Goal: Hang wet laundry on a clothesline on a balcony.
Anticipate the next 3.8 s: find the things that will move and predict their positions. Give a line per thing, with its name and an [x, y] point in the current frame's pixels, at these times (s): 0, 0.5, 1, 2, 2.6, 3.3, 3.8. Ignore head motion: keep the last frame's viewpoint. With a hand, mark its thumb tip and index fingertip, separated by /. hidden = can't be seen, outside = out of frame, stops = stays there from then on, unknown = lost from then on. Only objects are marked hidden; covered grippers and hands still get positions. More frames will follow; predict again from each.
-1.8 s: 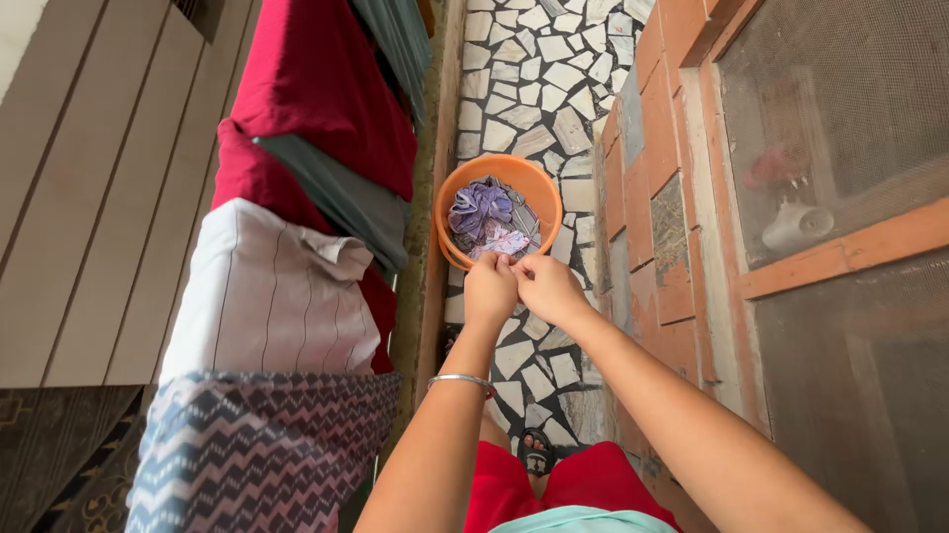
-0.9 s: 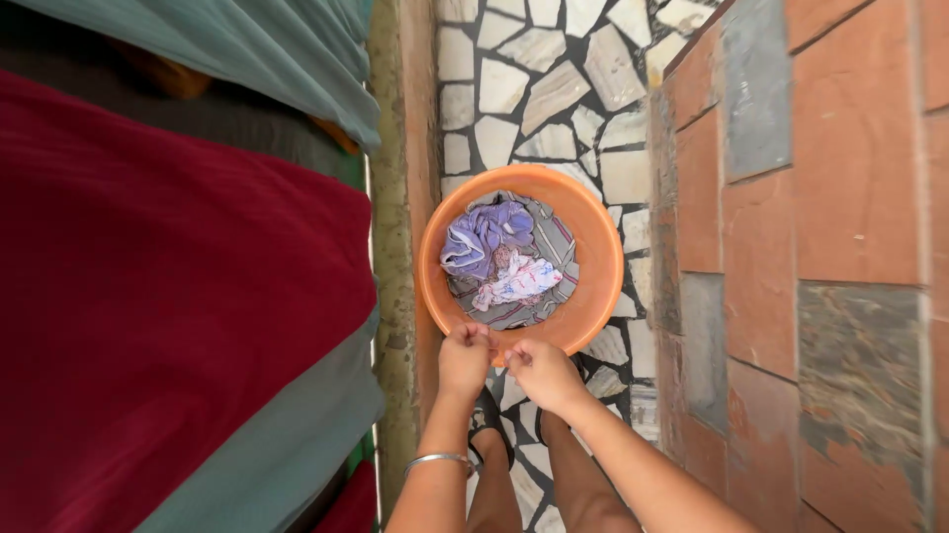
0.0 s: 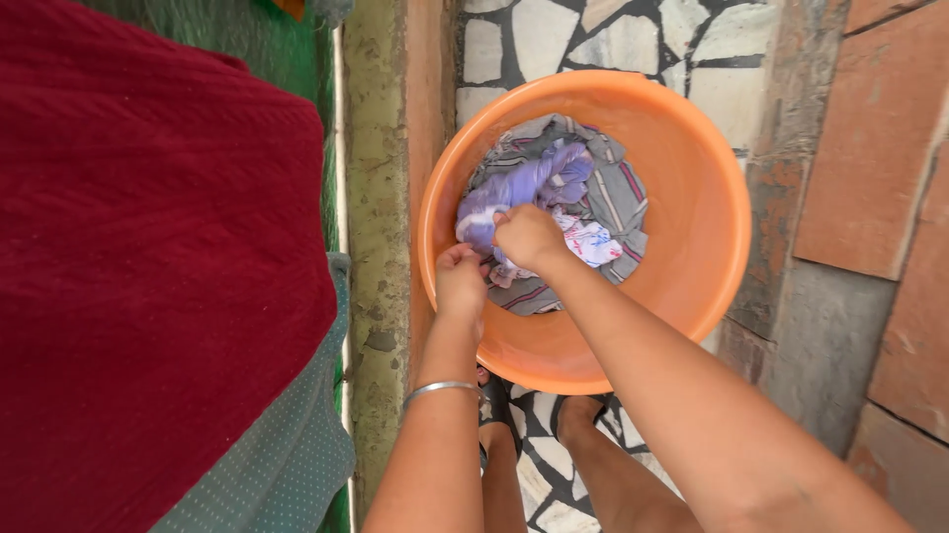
purple floral garment: [519, 190] [582, 321] [785, 410] hidden hidden hidden hidden
left hand: [473, 252]/[474, 245] [487, 255]/[533, 254] [678, 459]/[697, 352] unknown
right hand: [496, 220]/[503, 234] [639, 387]/[641, 406] outside unknown

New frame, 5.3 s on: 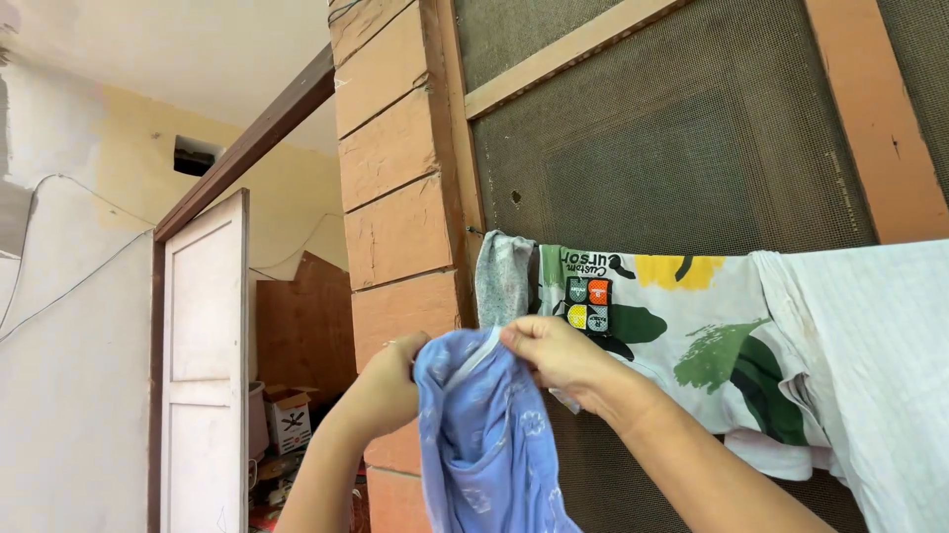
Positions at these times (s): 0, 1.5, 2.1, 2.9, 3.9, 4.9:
purple floral garment: [486, 437] [508, 323] [510, 332] [528, 390] hidden hidden
left hand: [444, 379]/[442, 359] [463, 251]/[460, 232] [472, 234]/[452, 205] [485, 288]/[475, 276] outside unknown
right hand: [496, 336]/[495, 357] [470, 213]/[469, 209] [465, 211]/[467, 213] [488, 264]/[495, 231] outside unknown

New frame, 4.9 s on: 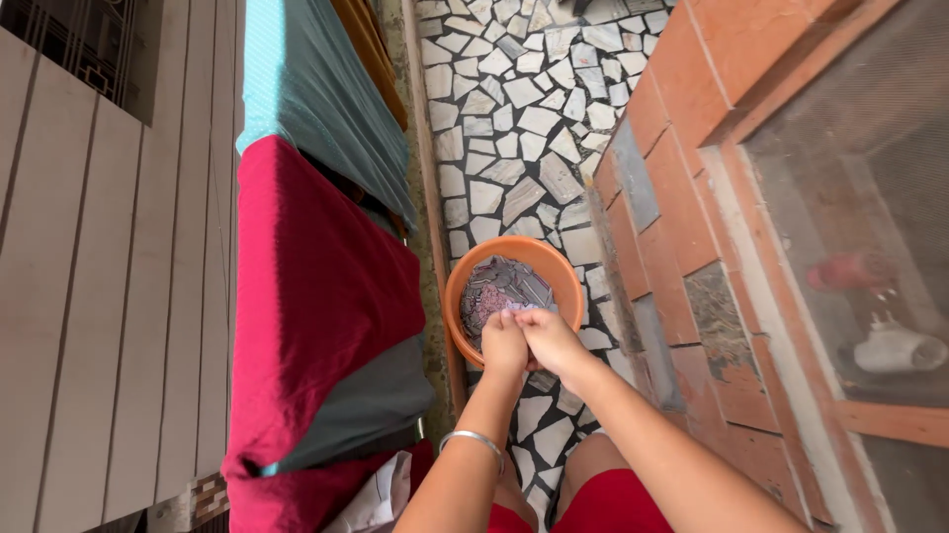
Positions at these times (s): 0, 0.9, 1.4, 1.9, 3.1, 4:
white garment with pink and blue print: [519, 308] [519, 308] [517, 328] [505, 293] hidden hidden
left hand: [506, 312]/[521, 319] [509, 344]/[511, 342] [508, 340]/[512, 338] [522, 307]/[509, 298] unknown
right hand: [516, 320]/[507, 328] [524, 329]/[523, 331] [541, 338]/[542, 340] [519, 293]/[516, 299] unknown

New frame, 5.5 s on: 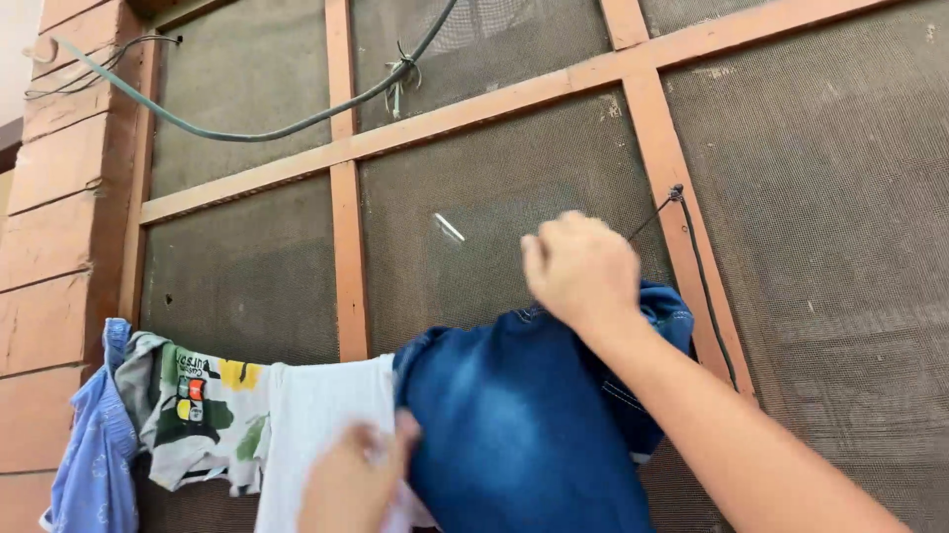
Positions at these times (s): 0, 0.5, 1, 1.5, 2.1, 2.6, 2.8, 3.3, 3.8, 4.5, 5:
white garment with pink and blue print: [397, 496] [415, 470] [427, 481] [247, 446] [264, 513] [360, 470] [515, 438] [660, 394] [772, 352] [735, 297] [740, 346]
blue denim shorts: [526, 415] [539, 427] [520, 371] [535, 419] [455, 416] [459, 444] [478, 401] stops
left hand: [409, 426]/[378, 442] [458, 337]/[423, 359] [368, 424]/[364, 441] [476, 320]/[419, 305] [237, 438]/[258, 459] [369, 351]/[367, 362] [489, 306]/[485, 318] [618, 296]/[620, 329] [694, 227]/[704, 240] [663, 256]/[649, 225] [728, 332]/[696, 304]
right hand: [519, 250]/[541, 254] [565, 317]/[565, 306] [509, 252]/[494, 247] [529, 308]/[511, 312] [476, 311]/[453, 306] [497, 370]/[470, 347] [539, 308]/[498, 336] [689, 305]/[648, 299] [737, 244]/[732, 241] [676, 179]/[677, 179] [720, 255]/[718, 234]

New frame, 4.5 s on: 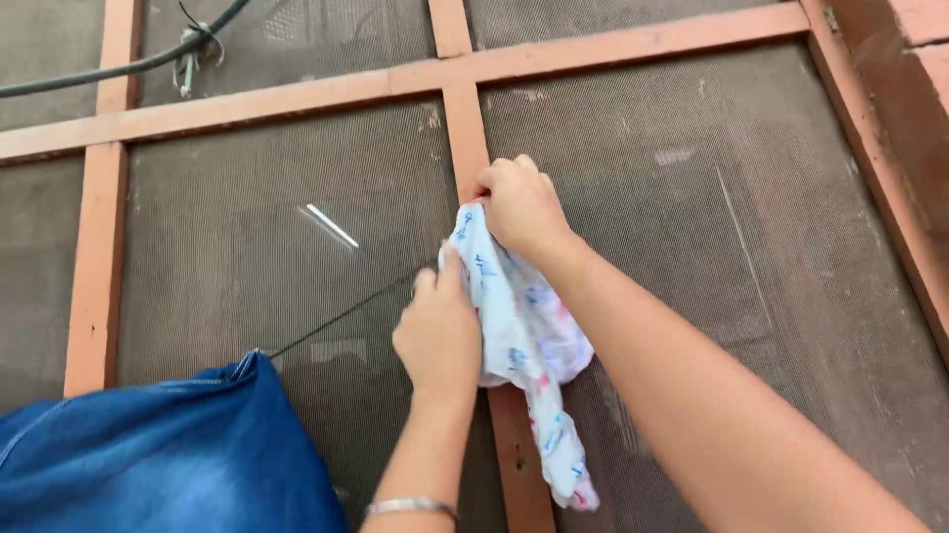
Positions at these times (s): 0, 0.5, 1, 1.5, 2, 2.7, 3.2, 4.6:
white garment with pink and blue print: [522, 333] [519, 393] [511, 346] stops
left hand: [455, 285]/[444, 249] [514, 372]/[488, 339] outside/[171, 512] unknown
right hand: [476, 200]/[478, 200] [501, 287]/[510, 264] outside unknown

